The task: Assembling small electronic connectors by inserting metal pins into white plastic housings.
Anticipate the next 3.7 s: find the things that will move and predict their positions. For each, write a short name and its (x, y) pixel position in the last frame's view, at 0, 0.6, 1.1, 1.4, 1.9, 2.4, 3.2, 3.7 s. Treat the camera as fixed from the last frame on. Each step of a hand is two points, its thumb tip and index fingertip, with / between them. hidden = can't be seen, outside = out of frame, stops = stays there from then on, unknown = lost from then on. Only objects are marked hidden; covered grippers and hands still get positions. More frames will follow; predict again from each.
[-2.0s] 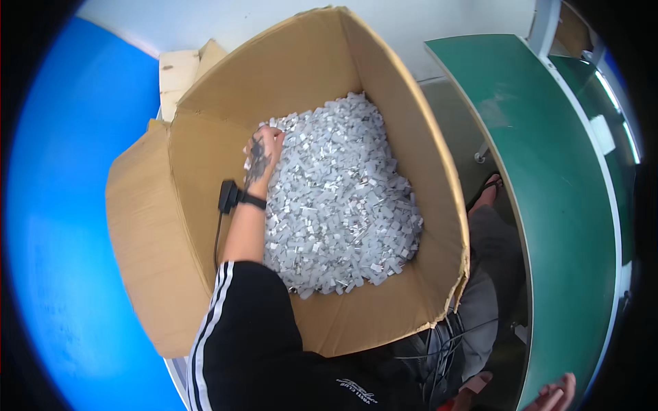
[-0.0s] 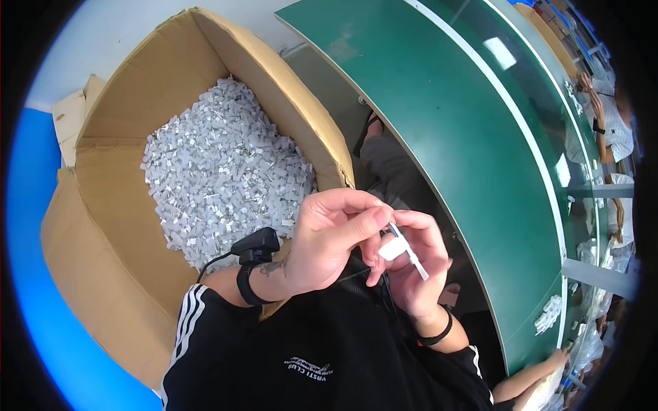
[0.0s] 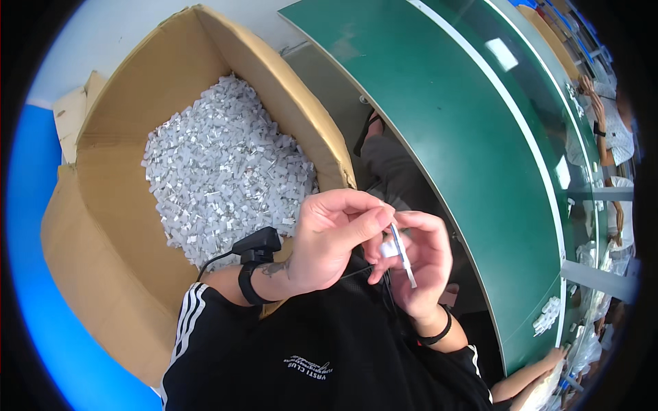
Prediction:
wired pin insert with white tab: (399, 249) (395, 224) (393, 218) (384, 205) (488, 224) (460, 212) (442, 176) (426, 188)
white plastic housing: hidden hidden hidden hidden hidden hidden (421, 186) (378, 167)
left hand: (382, 212)/(393, 212) (382, 209)/(388, 210) (369, 202)/(377, 202) (368, 203)/(370, 200) (246, 129)/(244, 118) (233, 110)/(230, 105) (408, 206)/(416, 168) (370, 177)/(369, 140)
right hand: (440, 280)/(404, 211) (406, 243)/(408, 230) (402, 227)/(406, 216) (408, 216)/(411, 207) (485, 223)/(483, 220) (459, 216)/(461, 209) (435, 184)/(431, 175) (428, 189)/(428, 178)

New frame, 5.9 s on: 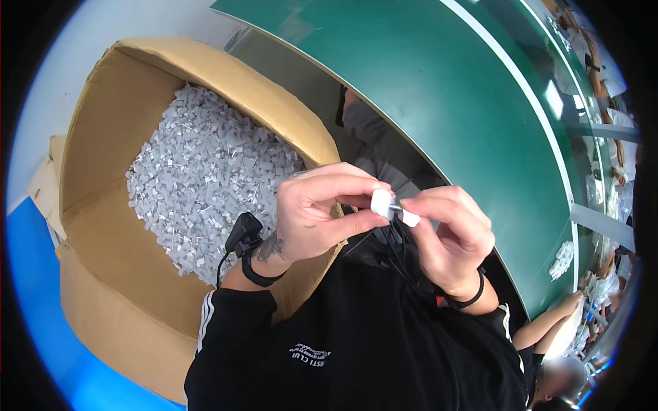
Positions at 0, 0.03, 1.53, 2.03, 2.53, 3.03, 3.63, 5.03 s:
white plastic housing: (381, 203) (383, 206) (451, 238) (465, 216) hidden hidden hidden hidden
white connector with wired insert: hidden hidden hidden hidden hidden (226, 155) (340, 206) (415, 224)
left hand: (379, 219)/(382, 185) (380, 221)/(383, 188) (419, 259)/(430, 231) (411, 245)/(408, 224) (233, 178)/(225, 177) (225, 165)/(219, 160) (339, 224)/(332, 189) (402, 250)/(401, 211)
right hand: (407, 212)/(409, 202) (408, 214)/(409, 204) (452, 248)/(455, 233) (485, 210)/(482, 196) (568, 113)/(567, 107) (399, 229)/(407, 165) (373, 214)/(368, 201) (415, 231)/(426, 220)

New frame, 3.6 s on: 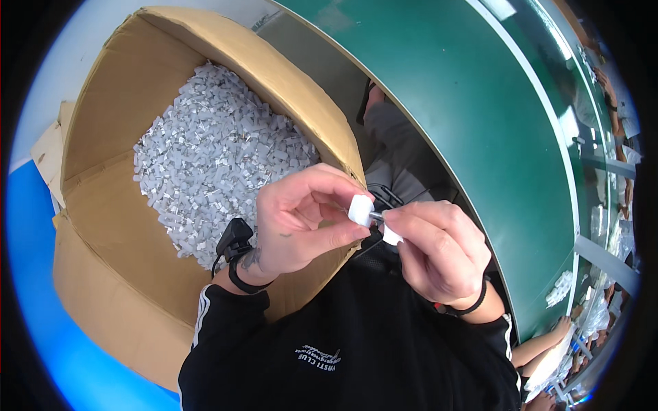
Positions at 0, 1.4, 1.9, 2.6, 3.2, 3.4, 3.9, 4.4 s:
white connector with wired insert: (365, 212) (436, 240) (440, 260) (439, 271) (436, 257) (516, 197) hidden hidden
left hand: (360, 230)/(359, 194) (420, 264)/(427, 226) (423, 265)/(441, 246) (422, 279)/(437, 256) (421, 273)/(437, 248) (295, 158)/(298, 140) (247, 167)/(245, 165) (245, 167)/(239, 164)
right hand: (396, 224)/(397, 211) (433, 246)/(445, 236) (451, 264)/(437, 252) (440, 271)/(445, 259) (444, 261)/(451, 248) (524, 192)/(522, 189) (578, 139)/(577, 133) (482, 208)/(488, 177)

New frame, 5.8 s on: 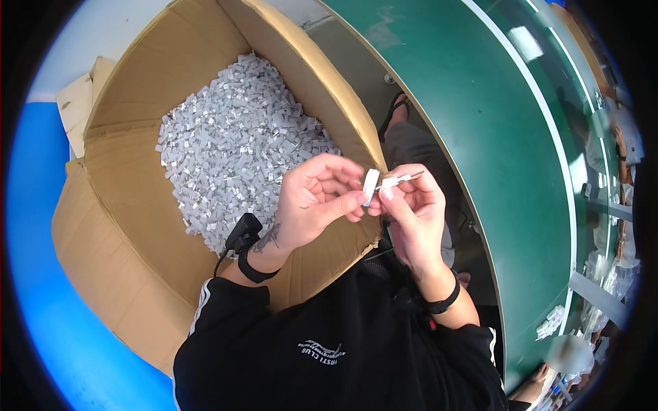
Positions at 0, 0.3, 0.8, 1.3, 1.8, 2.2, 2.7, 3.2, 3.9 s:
white connector with wired insert: (377, 186) (375, 197) (386, 217) (436, 245) (446, 244) (442, 253) (455, 262) (453, 266) (452, 269)
left hand: (360, 199)/(363, 173) (366, 208)/(371, 186) (379, 230)/(384, 205) (409, 259)/(423, 233) (433, 276)/(440, 228) (424, 267)/(444, 233) (445, 275)/(441, 239) (443, 277)/(452, 249) (441, 278)/(453, 252)
right hand: (387, 188)/(390, 180) (390, 208)/(389, 198) (403, 226)/(406, 219) (432, 250)/(433, 241) (452, 254)/(449, 239) (450, 252)/(441, 242) (449, 266)/(458, 256) (449, 264)/(455, 259) (451, 272)/(453, 262)

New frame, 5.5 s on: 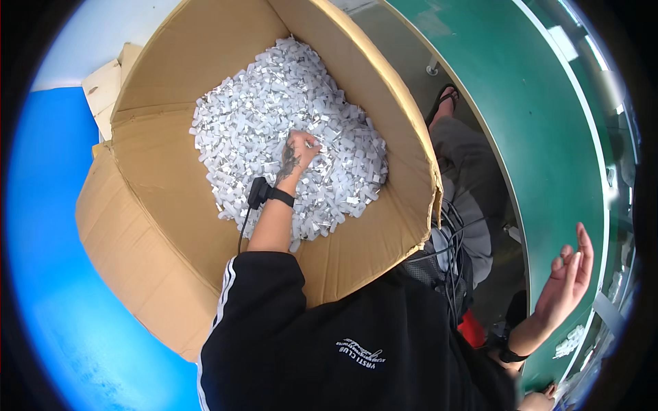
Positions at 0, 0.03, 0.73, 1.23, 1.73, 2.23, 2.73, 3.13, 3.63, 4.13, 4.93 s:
white connector with wired insert: hidden hidden (460, 242) (472, 254) (489, 268) (486, 268) (479, 267) (471, 242) (469, 250) (485, 252) (497, 282)
left hand: (318, 147)/(311, 141) (316, 146)/(308, 140) (441, 256)/(450, 228) (462, 263)/(466, 235) (468, 282)/(480, 256) (468, 286)/(476, 255) (463, 287)/(469, 254) (457, 254)/(464, 223) (459, 264)/(472, 235) (467, 264)/(475, 235) (484, 294)/(503, 257)
right hand: (578, 253)/(586, 231) (571, 252)/(579, 229) (458, 246)/(475, 221) (471, 260)/(481, 244) (483, 270)/(493, 250) (483, 273)/(491, 262) (474, 271)/(487, 257) (477, 254)/(490, 247) (478, 269)/(486, 257) (480, 263)/(495, 255) (492, 281)/(498, 274)

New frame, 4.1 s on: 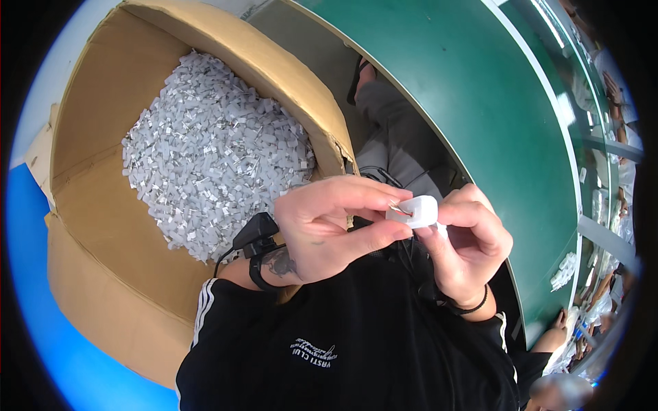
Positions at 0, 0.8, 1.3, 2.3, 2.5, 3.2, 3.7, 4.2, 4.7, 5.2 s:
white connector with wired insert: (414, 212) (440, 241) (454, 237) (453, 228) (453, 225) hidden hidden hidden hidden hidden
left hand: (396, 231)/(392, 196) (428, 259)/(433, 213) (436, 255)/(445, 217) (431, 251)/(448, 224) (444, 245)/(449, 214) (211, 158)/(207, 157) (213, 153)/(208, 150) (230, 158)/(224, 150) (237, 149)/(233, 136) (352, 211)/(362, 166)
right hand: (415, 224)/(428, 211) (436, 241)/(441, 231) (450, 244)/(451, 228) (449, 242)/(443, 228) (451, 236)/(458, 221) (575, 95)/(574, 91) (573, 181)/(578, 158) (548, 202)/(551, 179) (479, 208)/(482, 169) (383, 201)/(388, 183)

